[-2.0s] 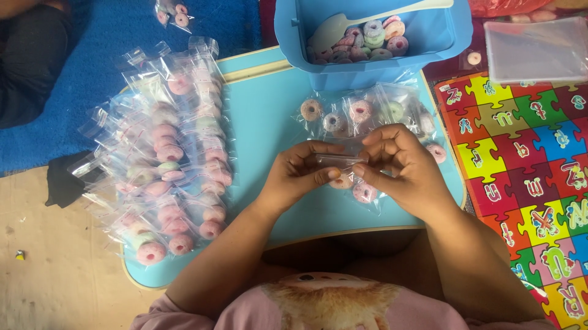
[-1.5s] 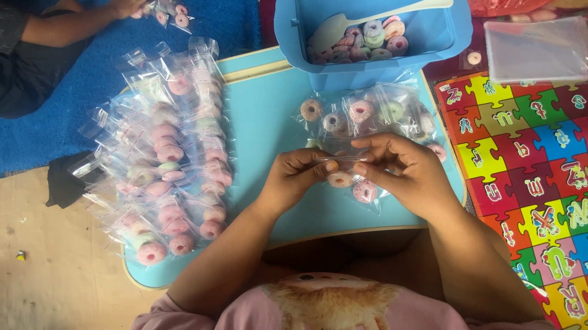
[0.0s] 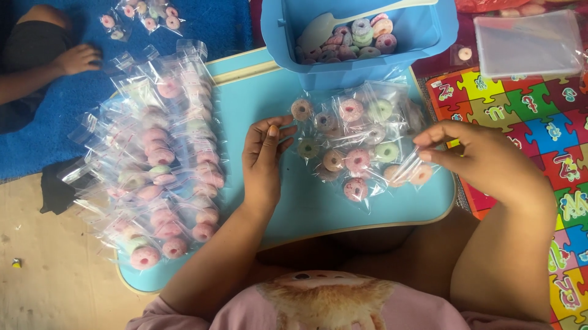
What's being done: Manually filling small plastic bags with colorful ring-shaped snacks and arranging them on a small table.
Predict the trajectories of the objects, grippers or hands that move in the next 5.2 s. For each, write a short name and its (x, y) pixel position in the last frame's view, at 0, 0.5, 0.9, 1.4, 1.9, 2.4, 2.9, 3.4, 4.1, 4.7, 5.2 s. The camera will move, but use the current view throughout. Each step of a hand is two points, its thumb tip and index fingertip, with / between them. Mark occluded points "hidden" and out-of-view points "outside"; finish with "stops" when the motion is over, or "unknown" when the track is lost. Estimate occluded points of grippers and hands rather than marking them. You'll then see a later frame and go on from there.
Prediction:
clear bag with pink ring snack: (203, 230) (203, 230) (203, 230) (202, 234) (227, 235) (318, 168) (331, 170) (339, 192) (343, 188) (311, 151) (315, 154)
left hand: (273, 130)/(282, 121) (293, 143)/(294, 125) (315, 153)/(310, 140) (328, 153)/(314, 140) (318, 153)/(315, 139) (312, 159)/(317, 136) (310, 150)/(322, 152) (326, 179)/(340, 167) (325, 180)/(344, 163) (288, 152)/(298, 124) (292, 151)/(307, 125)
right hand: (428, 158)/(420, 145) (391, 143)/(387, 128) (270, 232)/(260, 223) (209, 248)/(206, 227) (241, 238)/(229, 224) (332, 161)/(329, 151) (351, 148)/(363, 137) (335, 162)/(335, 165) (373, 150)/(372, 144) (478, 92)/(482, 89) (478, 106)/(473, 85)

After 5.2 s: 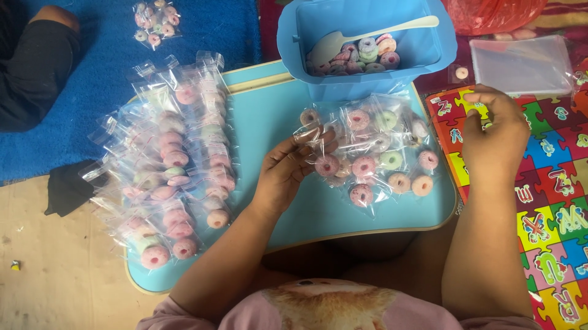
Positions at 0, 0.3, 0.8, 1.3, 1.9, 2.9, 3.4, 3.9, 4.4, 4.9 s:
clear bag with pink ring snack: (324, 159) (324, 160) (325, 161) (335, 170) (339, 180) (338, 181) (335, 179) (340, 169) (339, 172) (341, 175)
left hand: (303, 156)/(318, 131) (303, 154)/(317, 131) (306, 156)/(322, 134) (322, 162)/(333, 150) (330, 166)/(338, 151) (312, 168)/(336, 152) (327, 168)/(332, 151) (341, 179)/(339, 140) (337, 179)/(338, 165) (330, 169)/(335, 167)
right hand: (476, 119)/(471, 99) (461, 110)/(476, 103) (442, 109)/(454, 93) (353, 164)/(359, 140) (359, 167)/(359, 155) (362, 168)/(354, 164) (367, 159)/(352, 156) (357, 169)/(361, 142) (347, 180)/(350, 148) (358, 174)/(360, 145)

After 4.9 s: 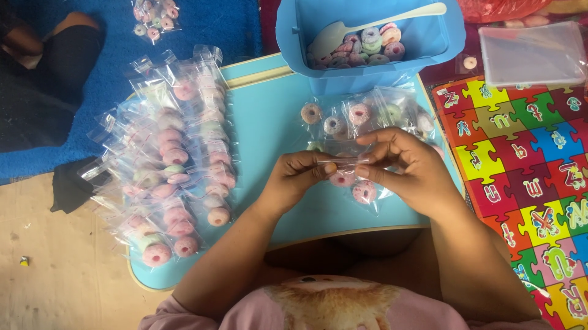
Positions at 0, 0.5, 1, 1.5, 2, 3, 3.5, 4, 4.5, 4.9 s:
clear bag with pink ring snack: (343, 173) (351, 178) (351, 181) (352, 181) (387, 154) (427, 177) stops
clear bag with pale peach ring snack: (219, 215) (219, 215) (219, 215) (219, 215) (219, 215) (219, 215) (219, 215) (238, 200) (351, 218) (342, 202)
left hand: (332, 167)/(337, 165) (341, 176)/(348, 174) (337, 170)/(347, 173) (333, 170)/(344, 174) (318, 159)/(329, 152) (330, 152)/(328, 149) (206, 192)/(205, 176) (246, 205)/(242, 203) (361, 207)/(355, 190) (353, 218)/(336, 171)
right hand: (361, 172)/(363, 142) (347, 183)/(349, 166) (360, 171)/(361, 165) (365, 170)/(366, 164) (411, 149)/(408, 142) (435, 115)/(433, 103) (411, 132)/(410, 116) (387, 155)/(381, 147) (353, 212)/(352, 200) (352, 206)/(356, 191)

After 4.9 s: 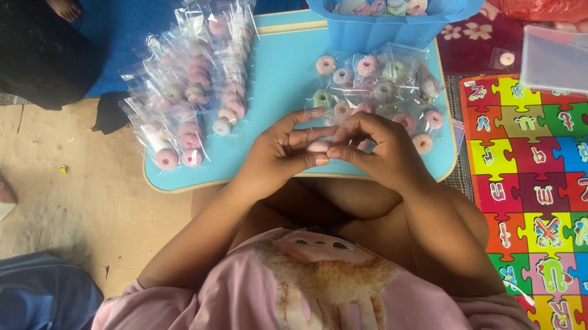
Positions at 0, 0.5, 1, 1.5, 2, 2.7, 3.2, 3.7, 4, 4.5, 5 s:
clear bag with pale peach ring snack: (320, 145) (321, 147) (320, 149) (314, 149) (327, 155) (335, 165) (316, 145) stops
left hand: (326, 161)/(321, 113) (324, 159)/(330, 125) (307, 137)/(323, 127) (296, 135)/(307, 129) (327, 157)/(336, 149) (331, 153)/(344, 150) (296, 128)/(320, 112) (295, 126)/(316, 111) stops
right hand: (330, 151)/(337, 138) (343, 135)/(347, 129) (349, 134)/(352, 131) (352, 130)/(353, 121) (338, 144)/(338, 138) (351, 134)/(352, 134) (502, 62)/(506, 52) (496, 76)/(509, 74) (518, 93)/(505, 69) (523, 95)/(521, 83) (499, 81)/(495, 66)

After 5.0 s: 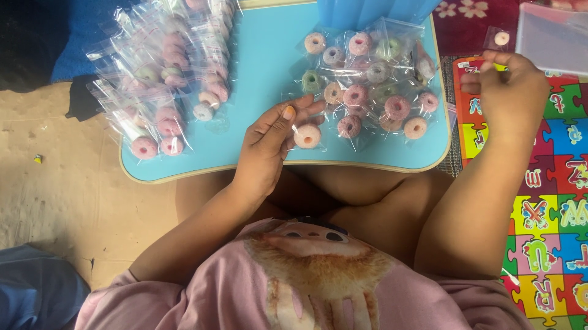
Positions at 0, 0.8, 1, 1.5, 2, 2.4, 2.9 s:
clear bag with pale peach ring snack: (307, 131) (307, 133) (306, 132) (306, 132) (308, 132) (313, 133) (316, 141)
left hand: (286, 111)/(310, 99) (286, 113)/(309, 101) (285, 113)/(308, 101) (285, 113)/(308, 101) (292, 119)/(312, 103) (290, 121)/(311, 106) (307, 137)/(318, 116)
right hand: (490, 73)/(487, 57) (537, 59)/(547, 32) (527, 59)/(537, 37) (519, 39)/(545, 20) (326, 137)/(341, 98) (338, 125)/(345, 94) (334, 138)/(334, 112)

